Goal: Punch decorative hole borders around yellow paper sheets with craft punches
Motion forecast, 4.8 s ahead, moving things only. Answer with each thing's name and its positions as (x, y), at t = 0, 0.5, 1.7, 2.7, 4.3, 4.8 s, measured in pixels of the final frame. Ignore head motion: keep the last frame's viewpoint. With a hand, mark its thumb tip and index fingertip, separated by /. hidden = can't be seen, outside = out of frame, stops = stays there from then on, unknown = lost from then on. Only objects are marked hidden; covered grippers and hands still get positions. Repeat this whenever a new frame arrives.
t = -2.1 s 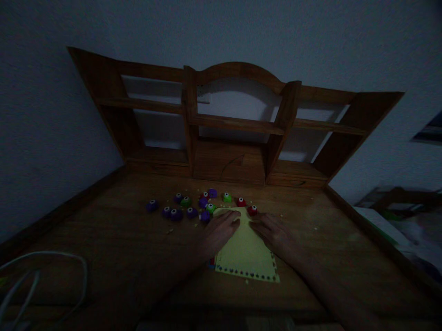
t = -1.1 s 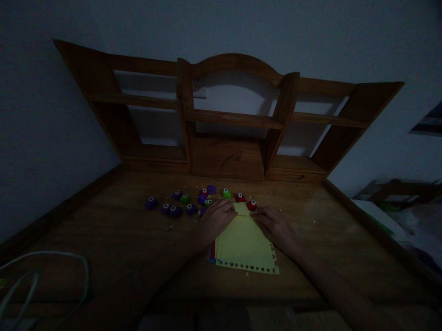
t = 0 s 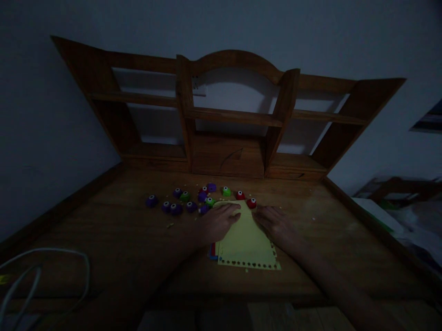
yellow paper sheet with punched border: (246, 239) (247, 240) (245, 240) (252, 274) outside outside
left hand: (234, 221)/(242, 217) (230, 225)/(246, 212) (231, 225)/(229, 212) (248, 237)/(244, 233) (252, 304)/(249, 296) unknown
right hand: (261, 223)/(253, 216) (260, 227)/(244, 218) (286, 229)/(276, 212) (270, 238)/(268, 244) (280, 309)/(271, 309) (284, 329)/outside

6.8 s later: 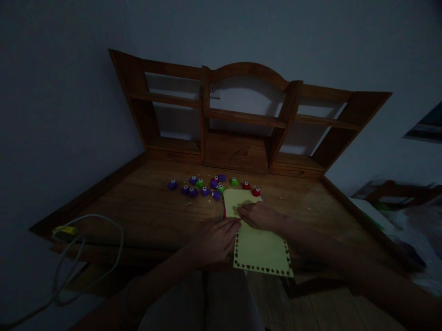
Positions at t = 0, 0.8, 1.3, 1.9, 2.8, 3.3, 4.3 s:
yellow paper sheet with punched border: (260, 245) (260, 245) (260, 245) (260, 244) (251, 244) (251, 245) (254, 249)
left hand: (236, 238)/(243, 225) (235, 237)/(244, 225) (235, 239)/(243, 224) (241, 230)/(243, 229) (250, 218)/(248, 222) (255, 219)/(254, 223) (250, 216)/(254, 215)
right hand: (244, 217)/(242, 216) (247, 215)/(248, 214) (247, 215)/(247, 216) (256, 215)/(257, 216) (261, 217)/(259, 215) (262, 221)/(259, 220) (260, 215)/(259, 218)

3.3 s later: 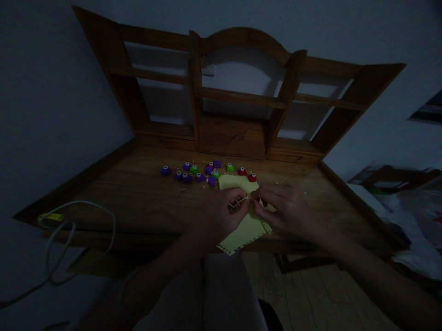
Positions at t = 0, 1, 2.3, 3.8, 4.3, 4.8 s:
left hand: (248, 202)/(247, 206) (243, 198)/(247, 197) (233, 210)/(242, 203) (241, 194)/(240, 185) (234, 206)/(238, 198) (233, 208)/(238, 199)
right hand: (256, 205)/(252, 203) (253, 197)/(251, 200) (273, 216)/(263, 201) (252, 192)/(250, 196) (239, 194)/(240, 195) (240, 194)/(240, 194)

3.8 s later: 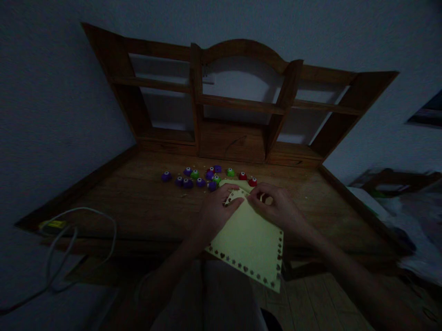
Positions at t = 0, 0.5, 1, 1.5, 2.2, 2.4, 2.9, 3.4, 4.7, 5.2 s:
long punched yellow paper strip: hidden hidden hidden hidden (245, 197) (245, 196) (246, 196) (249, 195) (256, 196) (256, 194)
left hand: (241, 199)/(240, 190) (234, 211)/(239, 203) (234, 213)/(239, 204) (235, 213)/(240, 201) (234, 213)/(240, 202) (234, 213)/(240, 201) (233, 214)/(240, 202) (233, 214)/(240, 202) (234, 217)/(253, 206) (244, 225)/(255, 209)
right hand: (253, 198)/(251, 201) (240, 199)/(241, 200) (240, 199)/(240, 199) (244, 201)/(247, 202) (248, 203)/(251, 203) (249, 202)/(249, 203) (250, 202)/(252, 203) (254, 201)/(254, 201) (261, 205)/(258, 204) (263, 207)/(262, 204)

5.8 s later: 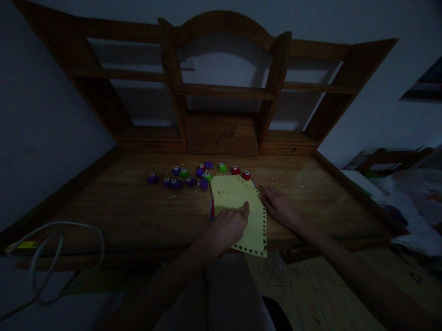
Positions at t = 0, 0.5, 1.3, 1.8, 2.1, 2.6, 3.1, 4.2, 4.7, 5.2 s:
yellow paper sheet with punched border: (247, 227) (243, 228) (244, 227) (243, 226) (243, 225) (243, 225) (243, 225) (241, 225) (241, 228) (239, 220)
long punched yellow paper strip: (250, 187) (280, 182) stops
small yellow paper scrap: hidden hidden hidden hidden hidden (223, 191) (222, 179) hidden (282, 174) (287, 175)
left hand: (238, 222)/(250, 204) (236, 213)/(238, 200) (228, 212)/(230, 201) (229, 213)/(230, 202) (229, 212)/(231, 201) (227, 213)/(232, 201) (229, 211)/(229, 199) (228, 212)/(228, 200) (229, 213)/(228, 200) (244, 251)/(253, 239)
right hand: (263, 198)/(258, 191) (288, 181)/(291, 186) (233, 196)/(227, 196) (230, 196)/(228, 195) (232, 197)/(228, 198) (233, 198)/(224, 197) (227, 188)/(227, 191) unknown

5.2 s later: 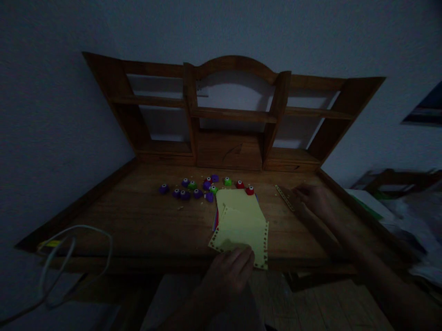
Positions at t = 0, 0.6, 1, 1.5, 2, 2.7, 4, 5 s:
yellow paper sheet with punched border: (242, 234) (238, 210) stops
left hand: (246, 266)/(255, 255) (212, 227)/(224, 216) (222, 224)/(229, 219) (235, 221)/(232, 223) (236, 222)/(232, 225) (239, 227)/(231, 218) (227, 227)/(225, 215) (220, 231)/(225, 214)
right hand: (295, 190)/(295, 193) (258, 255)/(250, 222) (251, 224)/(245, 222) (249, 223)/(251, 225) (248, 222)/(249, 226) (245, 226)/(255, 221) (268, 228)/(266, 214) (255, 230)/(264, 217)

